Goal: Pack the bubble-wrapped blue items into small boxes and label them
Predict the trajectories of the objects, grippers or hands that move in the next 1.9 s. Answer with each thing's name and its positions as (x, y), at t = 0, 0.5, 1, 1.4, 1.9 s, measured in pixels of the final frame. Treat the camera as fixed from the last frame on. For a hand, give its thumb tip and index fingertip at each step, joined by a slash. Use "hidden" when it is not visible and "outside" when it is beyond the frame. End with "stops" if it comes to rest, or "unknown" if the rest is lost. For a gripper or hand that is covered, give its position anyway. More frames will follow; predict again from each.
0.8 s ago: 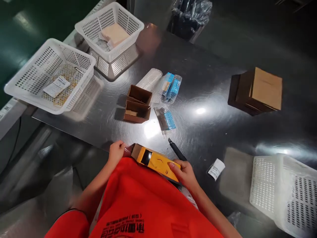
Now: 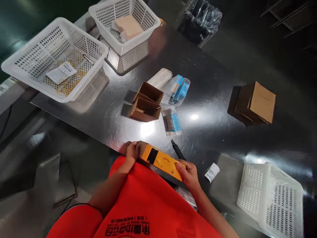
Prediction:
yellow tape dispenser: (162, 163) (163, 162) (161, 160) (180, 173) (157, 157)
small cardboard box: (143, 151) (142, 151) (143, 155) (151, 156) (132, 142)
left hand: (137, 145)/(138, 148) (134, 156)/(137, 143) (148, 166)/(151, 141) (144, 161)/(149, 144) (135, 151)/(144, 138)
right hand: (176, 162)/(182, 174) (176, 162)/(182, 173) (175, 160)/(179, 171) (194, 174)/(199, 184) (166, 157)/(167, 163)

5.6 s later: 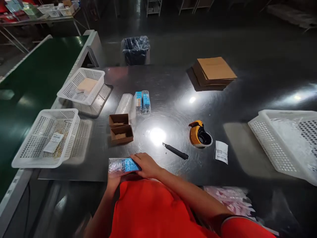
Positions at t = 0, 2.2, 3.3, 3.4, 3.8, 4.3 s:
bubble-wrapped blue item: (124, 166) (133, 164) stops
right hand: (136, 172)/(128, 157) (140, 170)/(134, 163) stops

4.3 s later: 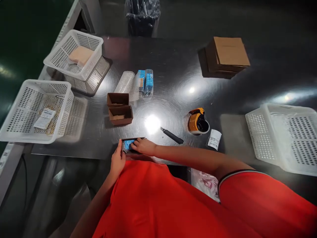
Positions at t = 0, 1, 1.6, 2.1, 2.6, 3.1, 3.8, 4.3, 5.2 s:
yellow tape dispenser: (198, 122) (198, 122) (198, 122) (198, 122) (198, 122) (198, 122) (197, 119) (138, 149) (142, 152)
small cardboard box: (133, 149) (132, 147) (133, 147) (134, 145) (135, 145) (131, 145) (134, 148) (140, 145) (125, 145)
left hand: (123, 151)/(119, 139) (122, 152)/(116, 139) (124, 146)/(122, 137) (131, 145)/(126, 134) (131, 145)/(130, 143) (130, 152)/(131, 142) (130, 154)/(132, 146) (136, 155)/(136, 145) (127, 145)/(128, 150)
right hand: (137, 148)/(133, 146) (129, 151)/(125, 150) (144, 145)/(142, 137) (139, 147)/(140, 136) (138, 142)/(139, 142) (132, 142)/(134, 138) (196, 123)/(197, 127) (146, 147)/(150, 154) (147, 148)/(158, 154)

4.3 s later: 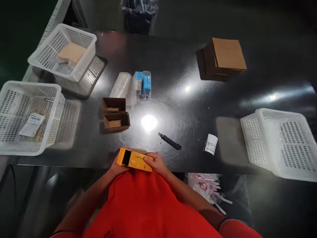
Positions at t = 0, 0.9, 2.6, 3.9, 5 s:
yellow tape dispenser: (135, 160) (138, 162) (137, 159) (151, 157) (211, 132)
small cardboard box: (136, 151) (127, 153) hidden (122, 153) (144, 135)
left hand: (132, 163)/(133, 152) (122, 155)/(124, 159) unknown
right hand: (143, 158)/(148, 164) (144, 160)/(155, 165) (141, 157)/(151, 163) (152, 155)/(156, 155) (212, 126)/(211, 135)

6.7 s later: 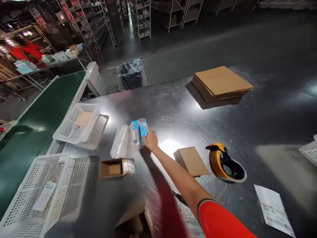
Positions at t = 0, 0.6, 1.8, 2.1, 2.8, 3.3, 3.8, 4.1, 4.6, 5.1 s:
small cardboard box: (136, 223) (138, 232) hidden hidden outside outside outside outside outside outside
bubble-wrapped blue item: (144, 130) hidden outside outside outside outside outside outside outside outside
left hand: (142, 220)/(140, 212) (135, 236)/(135, 222) outside/(113, 237) outside outside outside outside outside/(116, 235) outside/(119, 219) outside/(120, 220)

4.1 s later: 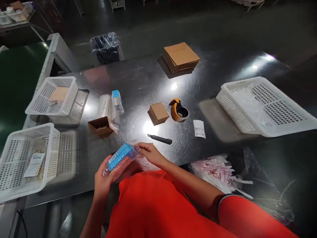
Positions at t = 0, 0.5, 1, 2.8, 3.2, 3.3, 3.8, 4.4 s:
small cardboard box: (130, 170) (130, 170) (121, 164) (121, 161) (127, 163) stops
bubble-wrapped blue item: (120, 160) (120, 155) (122, 157) (121, 159) (129, 161) (127, 160) (129, 167) hidden
left hand: (116, 167)/(111, 157) (114, 162)/(112, 152) (113, 165)/(112, 155) (109, 162)/(110, 155) unknown
right hand: (136, 149)/(132, 148) (129, 155)/(126, 145) (129, 159)/(128, 151) (131, 154)/(128, 148) (131, 159)/(129, 150) (132, 159)/(130, 149) (132, 160)/(131, 159) (130, 159)/(128, 154)

